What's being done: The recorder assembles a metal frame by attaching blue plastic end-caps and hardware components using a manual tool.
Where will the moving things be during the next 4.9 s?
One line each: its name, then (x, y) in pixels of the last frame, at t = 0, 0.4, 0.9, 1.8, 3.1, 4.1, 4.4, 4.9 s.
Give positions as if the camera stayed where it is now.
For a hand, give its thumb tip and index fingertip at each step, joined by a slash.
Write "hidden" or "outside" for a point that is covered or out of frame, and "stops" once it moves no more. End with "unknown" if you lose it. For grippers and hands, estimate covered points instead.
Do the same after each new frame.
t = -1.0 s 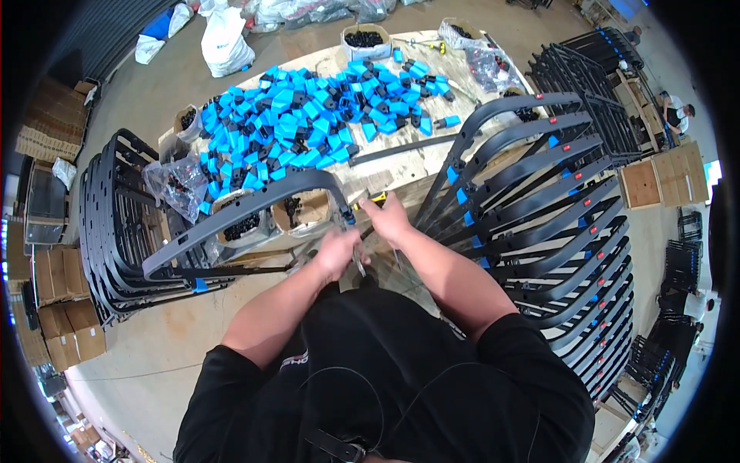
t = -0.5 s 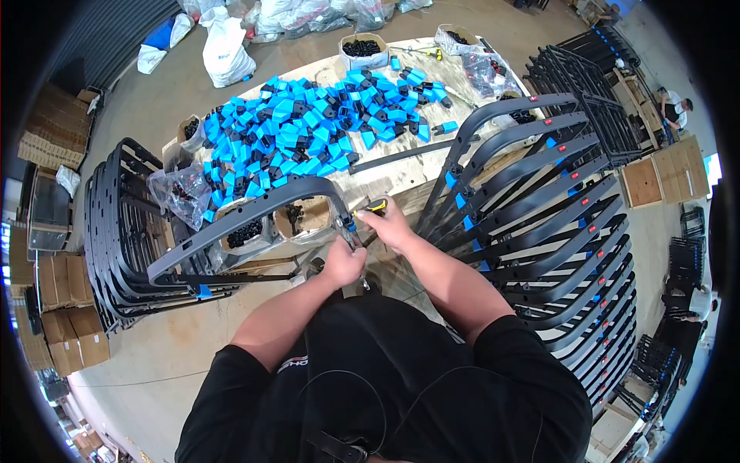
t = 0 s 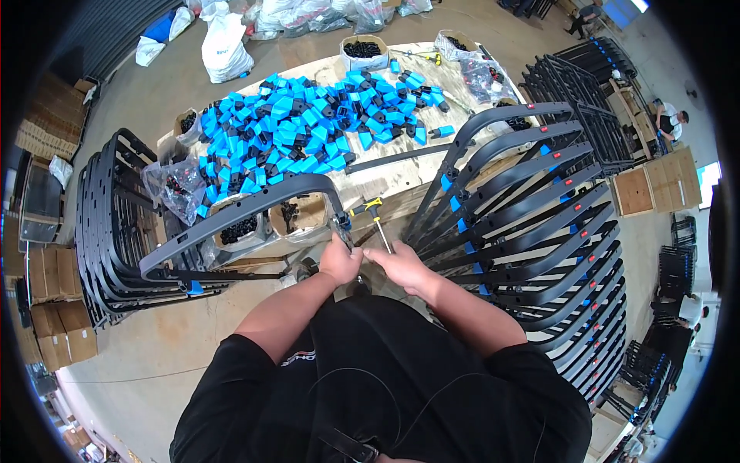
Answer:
black U-shaped metal frame with blue caps: (237, 213) (236, 212) (236, 212) (236, 212) (244, 233) (250, 237) (251, 236) (247, 229)
yellow and black T-handle wrench: (375, 218) (372, 214) (386, 209) (302, 210) stops
small silver wrench: (349, 252) (329, 271) (284, 264) hidden hidden hidden hidden hidden
left hand: (357, 250)/(343, 238) (329, 245)/(330, 247) (289, 239)/(275, 230) (226, 314)/(223, 308) (209, 285)/(204, 290) (212, 288)/(199, 281) (213, 287)/(206, 283) (211, 281)/(204, 274)
right hand: (368, 255)/(377, 251) (369, 226)/(381, 199) (366, 216)/(393, 197) (343, 253)/(357, 244) (339, 230)/(348, 227) (353, 237)/(364, 234) (351, 235)/(370, 218) (342, 226)/(353, 211)

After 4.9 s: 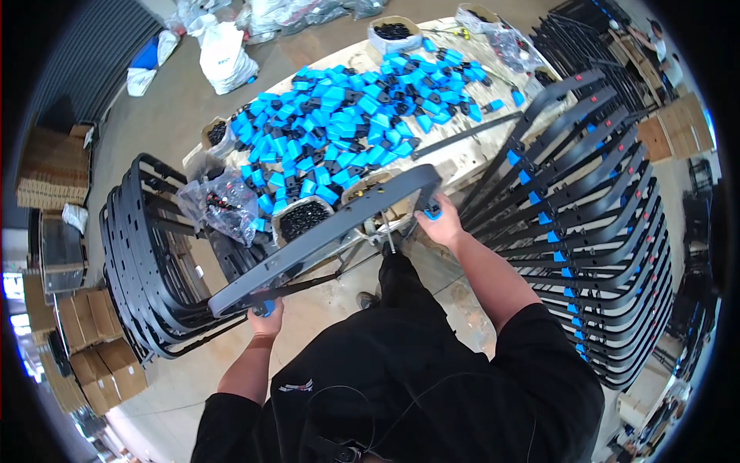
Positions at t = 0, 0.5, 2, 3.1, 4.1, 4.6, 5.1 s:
black U-shaped metal frame with blue caps: (321, 235) (311, 220) (283, 264) (283, 264) (284, 256) (286, 255) (295, 256)
small red and black plastic insert: hidden hidden hidden (212, 200) (274, 256) (281, 255) (292, 256)
left hand: (280, 298)/(271, 291) (278, 300)/(261, 292) (231, 215)/(226, 195) (216, 204)/(210, 193) (275, 271)/(269, 255) (281, 277)/(269, 244) (256, 297)/(240, 291)
right hand: (421, 215)/(428, 197) (415, 212)/(419, 193) (276, 186)/(278, 173) (273, 185)/(275, 172) (276, 175)/(279, 163) (276, 174)/(278, 163) (278, 144)/(284, 136)

